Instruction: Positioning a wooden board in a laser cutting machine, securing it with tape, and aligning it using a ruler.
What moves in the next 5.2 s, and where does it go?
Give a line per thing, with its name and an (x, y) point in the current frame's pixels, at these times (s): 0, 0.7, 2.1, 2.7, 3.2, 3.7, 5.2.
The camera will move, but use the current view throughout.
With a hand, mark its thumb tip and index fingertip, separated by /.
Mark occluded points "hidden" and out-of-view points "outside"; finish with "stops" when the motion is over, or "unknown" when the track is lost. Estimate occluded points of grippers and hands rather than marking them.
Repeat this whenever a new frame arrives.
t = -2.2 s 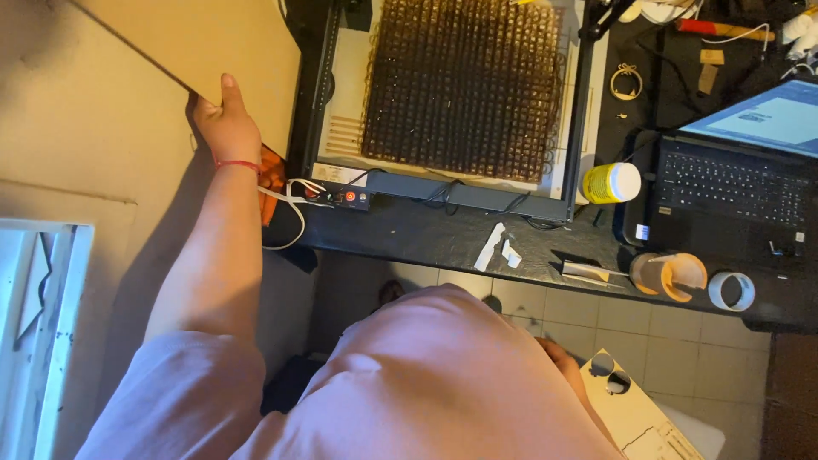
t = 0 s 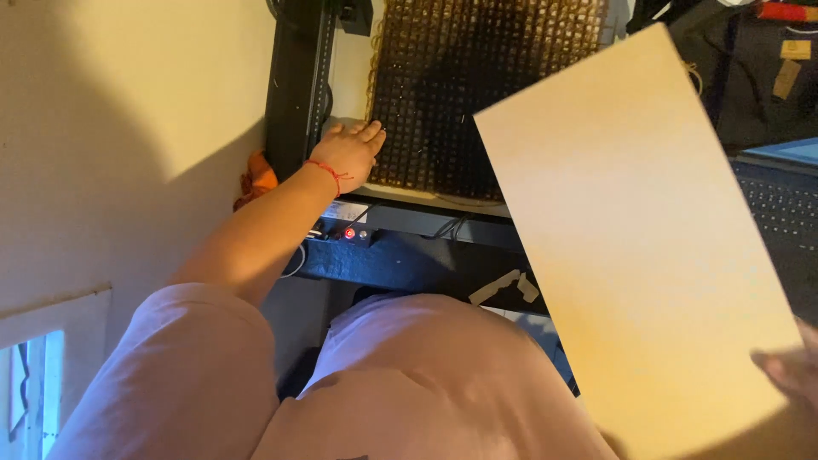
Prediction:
plain wooden board: (645, 256) (508, 140) (433, 96) (436, 100) (435, 107) (434, 108) (431, 116)
left hand: (371, 159)/(383, 133) (387, 150)/(395, 143) (359, 122)/(376, 106) (362, 139)/(378, 122) (364, 151)/(374, 123) (363, 157)/(376, 117) (339, 127)/(347, 126)
right hand: (761, 362)/(752, 323) (582, 185)/(602, 170) (475, 139)/(486, 111) (471, 155)/(469, 125) (489, 170)/(491, 139) (492, 170)/(492, 136) (572, 271)/(561, 254)

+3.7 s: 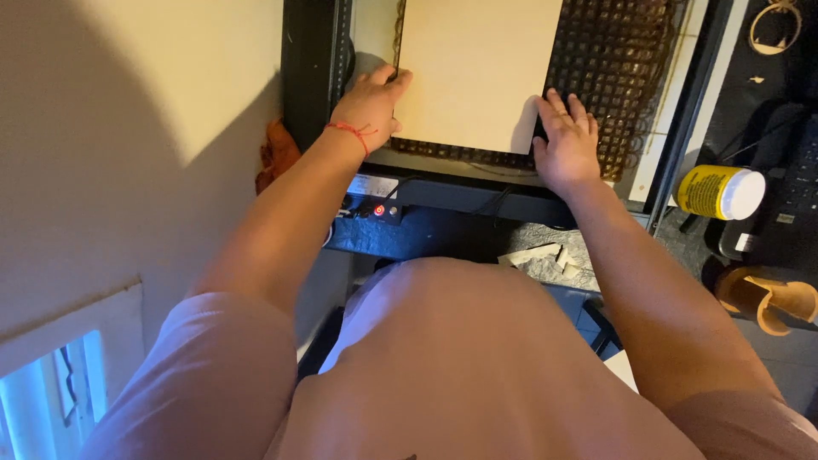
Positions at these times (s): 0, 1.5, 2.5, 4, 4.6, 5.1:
plain wooden board: (473, 66) (469, 76) (480, 27) (478, 42) (476, 50) (476, 51)
left hand: (392, 127)/(406, 79) (365, 92)/(373, 91) (406, 141)/(414, 84) (404, 131)/(412, 82) stops
right hand: (538, 139)/(539, 98) (628, 257)/(617, 238) (521, 162)/(536, 129) (513, 169)/(521, 143) (521, 170)/(519, 142) (520, 171)/(520, 142)

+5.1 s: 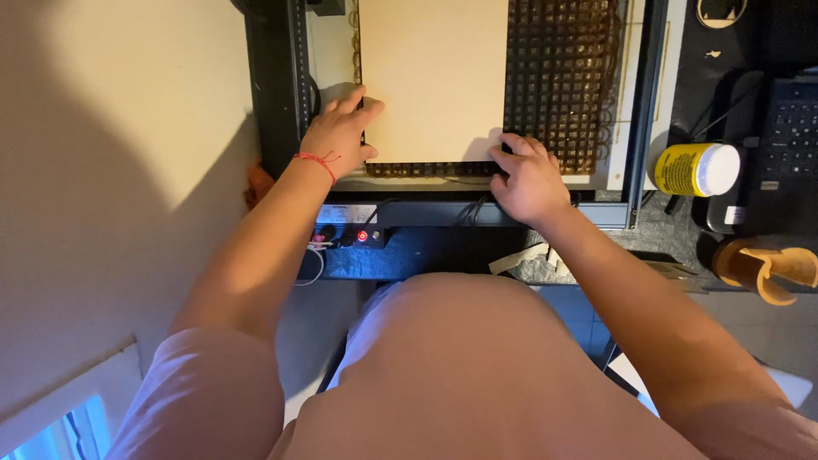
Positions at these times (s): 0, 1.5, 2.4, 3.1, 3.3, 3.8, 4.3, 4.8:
plain wooden board: (433, 70) (425, 96) (429, 98) (436, 91) stops
short masking tape strip: (556, 258) (556, 258) (558, 259) (565, 264) (564, 262) (579, 276) (588, 259) (512, 258)
small wooden stand: (667, 272) (645, 269) (661, 248) stops
left hand: (376, 152)/(380, 105) (371, 152)/(376, 107) (377, 153)/(386, 108) (414, 172)/(422, 133) (520, 268)/(539, 245) (576, 268)/(581, 266) (578, 246)/(581, 249) (494, 252)/(496, 241)
right hand: (495, 177)/(491, 149) (675, 270)/(662, 260) (569, 256)/(582, 260) (585, 275)/(579, 261) (565, 277)/(572, 267) (582, 282)/(580, 277) (604, 281)/(608, 281) (576, 256)/(570, 268)

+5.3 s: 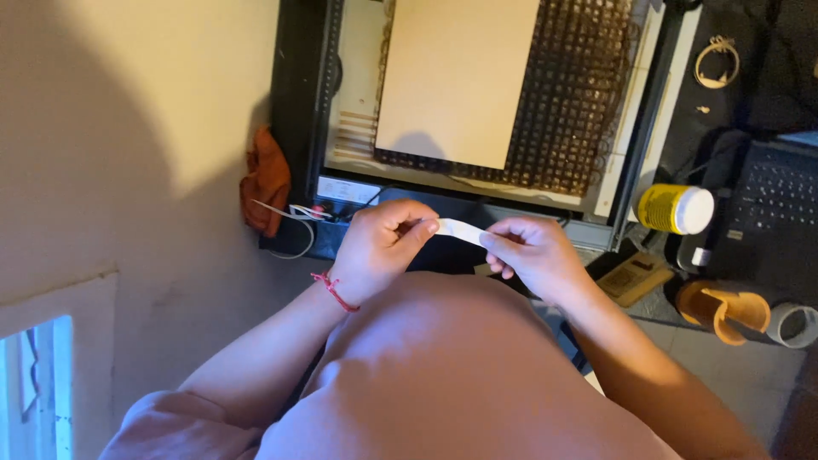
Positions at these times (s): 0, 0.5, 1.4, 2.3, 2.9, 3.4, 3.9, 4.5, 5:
short masking tape strip: (460, 231) (444, 238) (401, 159) (370, 143) (367, 147) (371, 142) (374, 145) (361, 143) (366, 140)
left hand: (429, 222)/(437, 221) (414, 235)/(419, 233) (378, 136)/(451, 92) (381, 97)/(446, 95) (378, 102)/(446, 92) (378, 100)/(447, 93) (381, 100)/(447, 93) (384, 94)/(447, 93) (390, 87)/(445, 94)
right hand: (486, 240)/(485, 249) (479, 241)/(479, 249) (426, 166)/(436, 180) (393, 140)/(401, 153) (383, 139)/(389, 153) (388, 144)/(398, 153) (416, 151)/(407, 148) (389, 149)/(384, 146) (398, 162)/(376, 152)

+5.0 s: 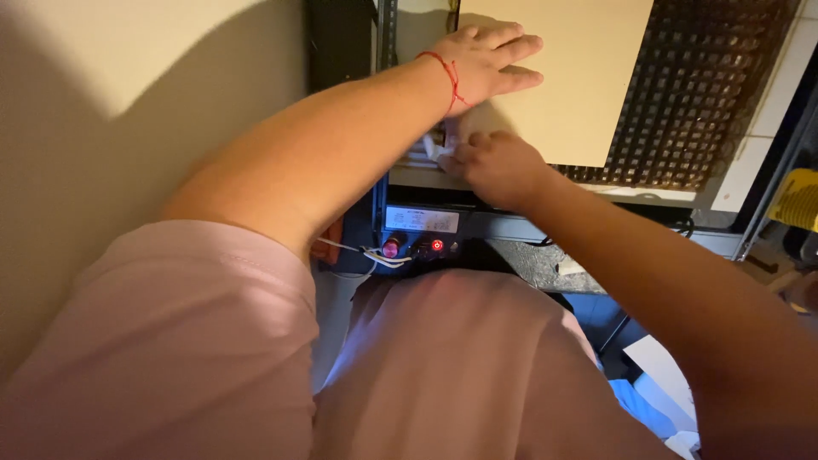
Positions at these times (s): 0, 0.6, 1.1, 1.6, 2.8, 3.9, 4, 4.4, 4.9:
plain wooden board: (550, 70) (551, 68) (551, 69) (546, 76) (544, 69) (546, 66) (545, 65) (544, 67) (535, 95)
left hand: (462, 79)/(535, 80) (451, 74)/(537, 79) (450, 133)/(540, 82) (472, 74)/(539, 78) (472, 76)/(538, 78) (455, 67)/(539, 77) (456, 73)/(537, 81) (447, 100)/(534, 80) (443, 142)/(538, 84)
right hand: (473, 172)/(445, 161) (451, 178)/(407, 157) (460, 156)/(468, 160) (456, 163)/(455, 167) (457, 154)/(456, 150) (442, 165)/(462, 161) (455, 163)/(468, 150) (477, 143)/(484, 137) (520, 132)/(541, 134)

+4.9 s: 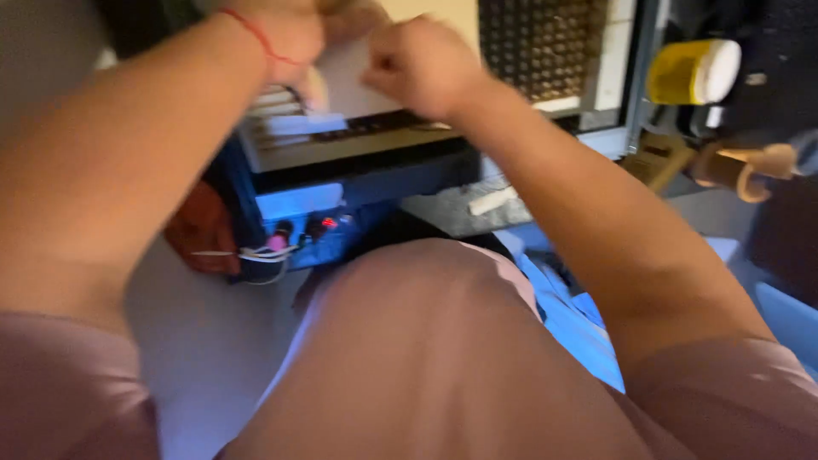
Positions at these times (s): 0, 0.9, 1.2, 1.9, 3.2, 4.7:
plain wooden board: (390, 38) outside stops
long masking tape strip: (492, 201) (493, 200) (501, 230) (344, 160) (802, 240) hidden
left hand: (311, 115)/(388, 26) (474, 265)/(487, 250) (510, 286)/(497, 249) (318, 165)/(324, 194) outside (469, 237)/(485, 216)
right hand: (375, 83)/(398, 78) (516, 210)/(520, 203) (526, 252)/(522, 251) (380, 184)/(396, 206) (794, 243)/(798, 240) outside

